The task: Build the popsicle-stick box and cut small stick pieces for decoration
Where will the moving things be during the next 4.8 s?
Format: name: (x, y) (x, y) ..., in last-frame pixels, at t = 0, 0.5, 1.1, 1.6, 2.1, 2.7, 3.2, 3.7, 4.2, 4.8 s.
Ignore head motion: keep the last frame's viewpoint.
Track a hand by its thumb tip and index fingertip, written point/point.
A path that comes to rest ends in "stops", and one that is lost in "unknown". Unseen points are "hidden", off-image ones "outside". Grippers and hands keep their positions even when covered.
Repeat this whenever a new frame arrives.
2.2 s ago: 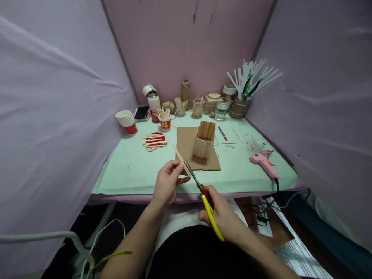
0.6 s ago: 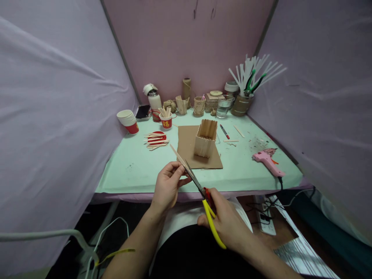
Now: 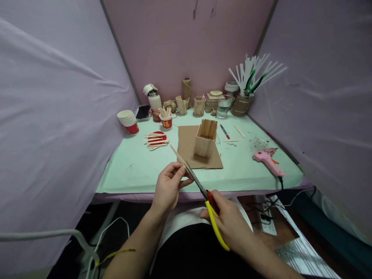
wooden popsicle stick: (181, 160) (182, 159) (185, 162) (184, 161) (184, 164) (185, 165) (186, 167) stops
left hand: (187, 166)/(185, 169) (188, 167)/(185, 169) (191, 173)/(189, 176) (186, 166)/(185, 169) (186, 166)/(184, 169) (189, 165)/(185, 169) (191, 169)/(187, 173) (191, 171)/(187, 174) (192, 169)/(189, 173) (189, 167)/(188, 170)

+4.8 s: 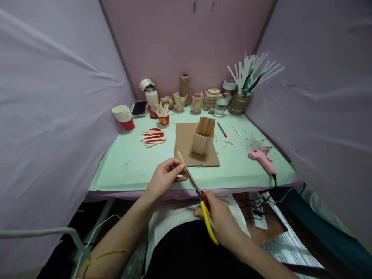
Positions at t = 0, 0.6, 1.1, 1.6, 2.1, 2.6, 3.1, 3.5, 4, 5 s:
scissors with yellow and red handles: (201, 198) (197, 194) (195, 188) (196, 188) (196, 190) (237, 151) (227, 148) (230, 159) stops
wooden popsicle stick: (185, 166) (183, 164) (180, 160) (182, 161) (184, 165) (185, 165) (200, 164) (210, 159) (215, 142) (196, 144)
left hand: (187, 165)/(185, 167) (184, 163)/(182, 166) (181, 158)/(179, 161) (183, 157)/(180, 160) (184, 159)/(180, 161) (187, 160)/(182, 159) (205, 162)/(201, 162) (210, 164)/(214, 165) (204, 144)/(210, 137) (192, 148)/(195, 137)
right hand: (195, 208)/(203, 206) (190, 203)/(198, 203) (193, 194)/(194, 195) (195, 193)/(196, 193) (190, 195)/(198, 199) (231, 159)/(235, 165) (228, 149)/(229, 149) (214, 152)/(213, 155) (221, 137)/(219, 138) (196, 139)/(198, 141)

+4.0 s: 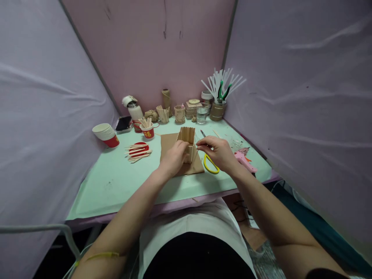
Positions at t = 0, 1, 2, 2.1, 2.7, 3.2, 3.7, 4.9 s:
wooden popsicle stick: (194, 152) (178, 155) (177, 154) (177, 155) (177, 155) (177, 155) (178, 153) (177, 152)
left hand: (186, 154)/(191, 146) (175, 159)/(177, 148) (178, 158)/(177, 147) (178, 158)/(177, 146) (178, 158)/(177, 146) (179, 159)/(177, 145) stops
right hand: (198, 146)/(196, 147) (177, 150)/(179, 152) (177, 148)/(179, 150) (178, 148)/(178, 151) (186, 149)/(175, 148) (184, 149)/(175, 148) (182, 150)/(176, 149) (181, 148)/(177, 151)

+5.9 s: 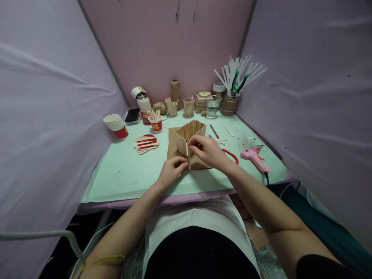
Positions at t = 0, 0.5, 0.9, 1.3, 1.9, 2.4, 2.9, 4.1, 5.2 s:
scissors with yellow and red handles: (225, 152) (218, 149) (220, 151) (230, 153) (203, 185) (203, 194) (204, 198) (207, 203) (211, 205)
wooden popsicle stick: (189, 158) (177, 161) (176, 160) (175, 160) (170, 158) (173, 160) (173, 160) (176, 162) (183, 168)
left hand: (188, 163)/(189, 164) (183, 165)/(181, 167) (182, 164)/(179, 166) (180, 165)/(178, 167) (179, 164)/(177, 166) (181, 167)/(179, 168) (181, 170)/(178, 170) (185, 173)/(182, 173) (192, 180)/(189, 180)
right hand: (192, 146)/(189, 148) (216, 151)/(216, 147) (223, 158)/(226, 157) (224, 165)/(231, 161) (204, 208)/(202, 190) (205, 220)/(201, 196) (205, 224)/(202, 197) (204, 216)/(207, 212) (209, 214)/(210, 208)

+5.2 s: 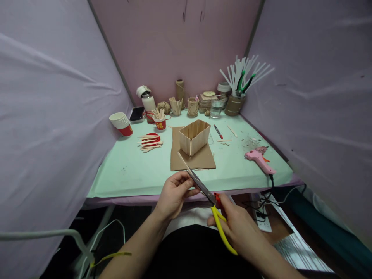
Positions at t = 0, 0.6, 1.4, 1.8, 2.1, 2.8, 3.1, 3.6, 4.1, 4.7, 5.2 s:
wooden popsicle stick: (187, 167) (188, 169) (188, 169) (190, 172) (191, 173) (189, 171) (191, 172) (190, 171) (191, 174) stops
left hand: (197, 179)/(194, 179) (195, 178)/(192, 180) (197, 179)/(194, 181) (197, 180)/(194, 182) (198, 181)/(196, 182) (197, 179)/(195, 181) (199, 181)/(197, 182) (198, 181)/(196, 181) (199, 183)/(197, 185) (203, 186)/(200, 187) (196, 179)/(194, 178)

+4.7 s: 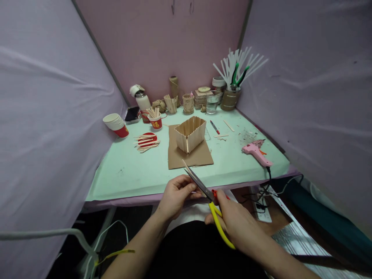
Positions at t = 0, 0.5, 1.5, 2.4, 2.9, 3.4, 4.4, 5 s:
scissors with yellow and red handles: (213, 200) (211, 198) (210, 200) (210, 197) (213, 195) (214, 195) (217, 196) (227, 149)
wooden popsicle stick: (191, 174) (189, 174) (192, 182) (192, 179) (196, 183) (197, 186) (198, 191) (192, 175)
left hand: (200, 183)/(197, 184) (193, 176)/(190, 176) (191, 178)/(188, 178) (191, 173)/(187, 175) (193, 177)/(189, 180) (193, 179)/(191, 183) (195, 181)/(192, 184) (191, 167)/(189, 172)
right hand: (210, 213)/(214, 204) (209, 209)/(213, 203) (210, 211)/(212, 205) (209, 208)/(212, 201) (213, 208)/(217, 196) (213, 207)/(218, 198) (214, 203)/(220, 199) (228, 160)/(234, 160)

